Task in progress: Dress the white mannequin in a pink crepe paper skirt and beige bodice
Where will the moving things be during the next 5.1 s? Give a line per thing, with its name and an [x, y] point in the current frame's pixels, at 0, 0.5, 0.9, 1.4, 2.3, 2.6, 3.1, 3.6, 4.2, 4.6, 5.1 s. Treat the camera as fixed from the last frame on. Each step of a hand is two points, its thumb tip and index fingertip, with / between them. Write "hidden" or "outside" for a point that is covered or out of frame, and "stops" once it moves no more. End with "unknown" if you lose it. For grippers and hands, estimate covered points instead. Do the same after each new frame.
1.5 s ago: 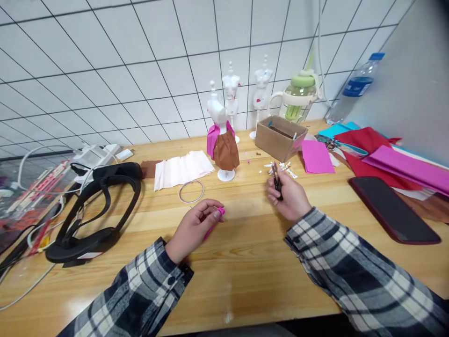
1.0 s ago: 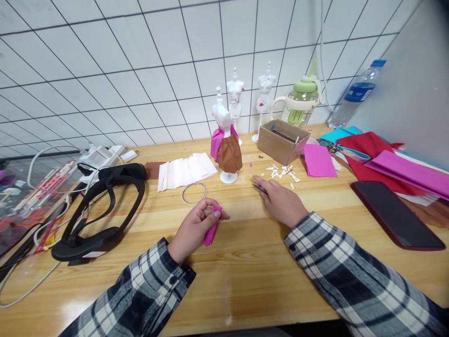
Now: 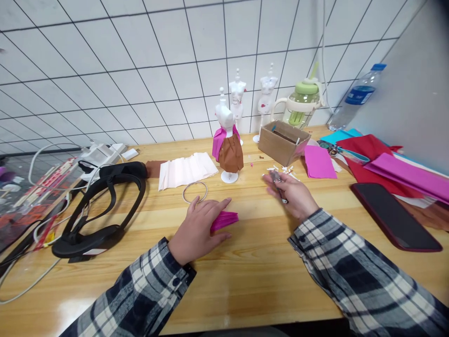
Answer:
pleated pink crepe paper piece: [224, 220] [221, 219] [230, 216] [225, 217] [227, 226] [226, 226] [229, 228] [234, 223] [232, 224] [232, 223] [231, 221]
black thread snips: [279, 185] [256, 191] [262, 186] stops
left hand: [227, 232]/[231, 201] [223, 227]/[225, 213] [219, 219]/[226, 216] [223, 219]/[225, 217] [222, 213]/[230, 218] [221, 213]/[226, 220] [227, 220]/[222, 220] [229, 220]/[232, 212] [219, 211]/[228, 206] [221, 211]/[227, 212] [217, 210]/[221, 207]
right hand: [273, 179]/[269, 172] [260, 199]/[251, 185] [237, 208]/[234, 206] [238, 218]/[234, 212] [238, 216]/[238, 216] [239, 212]/[238, 213] [236, 223]/[231, 219] [239, 223]/[243, 223] [242, 217]/[232, 216] [243, 215]/[235, 216] [244, 211]/[238, 205]

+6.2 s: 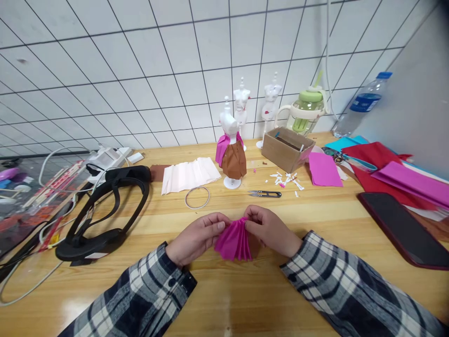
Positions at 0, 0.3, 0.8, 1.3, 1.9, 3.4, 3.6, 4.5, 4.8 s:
pleated pink crepe paper piece: [234, 240] [238, 238] [236, 243] [239, 243] [234, 230] [236, 227] [231, 242] stops
thin ring-shaped tape roll: [197, 198] [197, 198] [197, 198] [197, 198] [197, 198] [199, 196] [200, 200] [230, 216] [223, 216]
left hand: [227, 224]/[231, 225] [232, 226]/[228, 228] [234, 231]/[234, 232] [238, 236]/[233, 218] [238, 233]/[239, 235] [203, 210]/[202, 202] [201, 209]/[199, 210] [228, 238]/[238, 229] [232, 238]/[233, 232]
right hand: [243, 224]/[248, 224] [241, 224]/[247, 226] [237, 229]/[237, 228] [238, 226]/[234, 224] [238, 233]/[230, 225] [250, 221]/[249, 223] [250, 215]/[247, 212] [237, 233]/[244, 212] [237, 236]/[237, 227]

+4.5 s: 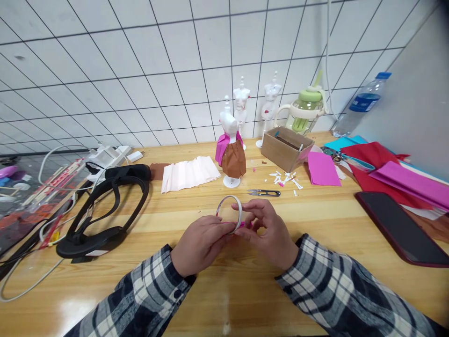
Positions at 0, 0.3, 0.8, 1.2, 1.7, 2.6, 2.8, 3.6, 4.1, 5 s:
pleated pink crepe paper piece: [241, 226] [241, 226] [241, 226] [241, 226] [241, 226] [241, 226] [241, 226] [235, 239] [234, 241] [233, 244]
thin ring-shaped tape roll: [229, 214] [223, 215] [223, 218] [221, 218] [223, 218] [211, 201] [203, 198] [208, 203] stops
small white tape strip: hidden hidden hidden hidden hidden [233, 242] [234, 233] [234, 232] [233, 218] [233, 227]
left hand: [227, 236]/[238, 227] [232, 236]/[232, 230] [234, 239]/[235, 232] [234, 237]/[228, 235] [227, 233]/[227, 230] [206, 208]/[208, 212] [210, 207]/[211, 205] [232, 239]/[235, 247] [231, 229]/[239, 234] [232, 233]/[234, 238]
right hand: [236, 231]/[244, 211] [236, 234]/[237, 225] [233, 235]/[239, 222] [235, 230]/[245, 222] [242, 225]/[242, 229] [242, 243]/[239, 251] [241, 231]/[243, 234] [238, 227]/[240, 228] [239, 227]/[235, 223] [237, 229]/[236, 234]

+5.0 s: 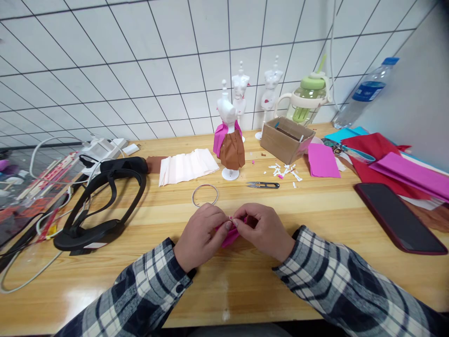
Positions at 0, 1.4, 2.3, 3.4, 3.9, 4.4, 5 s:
small white tape strip: [231, 219] [228, 219] [226, 217] [227, 220] [227, 219] [229, 220] [254, 196]
right hand: [235, 220]/[234, 225] [234, 223]/[228, 221] [232, 226]/[225, 223] [231, 228]/[228, 225] [233, 227]/[229, 223] [235, 223]/[235, 225] [255, 192]/[260, 188]

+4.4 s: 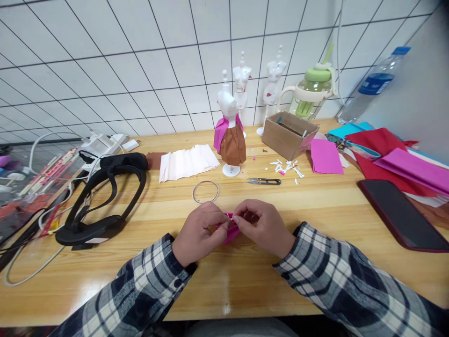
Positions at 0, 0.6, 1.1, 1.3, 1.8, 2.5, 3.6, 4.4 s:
pleated pink crepe paper piece: [231, 229] [237, 224] [236, 225] [236, 225] [235, 225] [233, 223] [235, 221] [237, 220]
small white tape strip: [229, 216] [255, 193] [279, 169] [278, 167] hidden hidden hidden hidden
left hand: [227, 223]/[232, 227] [229, 228]/[236, 232] [229, 230]/[239, 230] [231, 230]/[240, 228] [227, 225]/[237, 223] [237, 235]/[236, 208] [229, 225]/[227, 227] [230, 226]/[238, 221]
right hand: [236, 219]/[235, 222] [256, 188]/[262, 184] [276, 172]/[275, 166] [279, 169]/[279, 167] [240, 209]/[237, 204] [243, 206]/[243, 205] [248, 213]/[245, 213] [244, 219]/[239, 221]

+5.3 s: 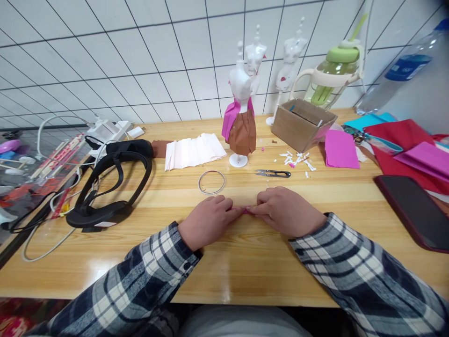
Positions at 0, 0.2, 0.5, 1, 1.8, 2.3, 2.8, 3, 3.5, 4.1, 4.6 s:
pleated pink crepe paper piece: [244, 210] [246, 210] [245, 210] [245, 211] [247, 210] [241, 212] [242, 211] [242, 207] [233, 205] [238, 211] [233, 204]
left hand: [232, 218]/[244, 210] [233, 218]/[242, 211] [232, 218]/[243, 210] [234, 218]/[242, 211] [237, 217]/[247, 210] [240, 219]/[247, 211] [240, 213]/[245, 211] [240, 210]/[245, 206] [237, 211]/[240, 200] [230, 202]/[233, 199] [207, 190]/[206, 191]
right hand: [254, 212]/[251, 214] [256, 211]/[248, 212] [258, 209]/[247, 213] [253, 212]/[245, 210] [265, 203]/[253, 203] [251, 209]/[251, 211] [251, 210]/[248, 210] [252, 206]/[250, 206] [256, 204]/[252, 205] [259, 199]/[256, 201] [259, 195]/[253, 192]

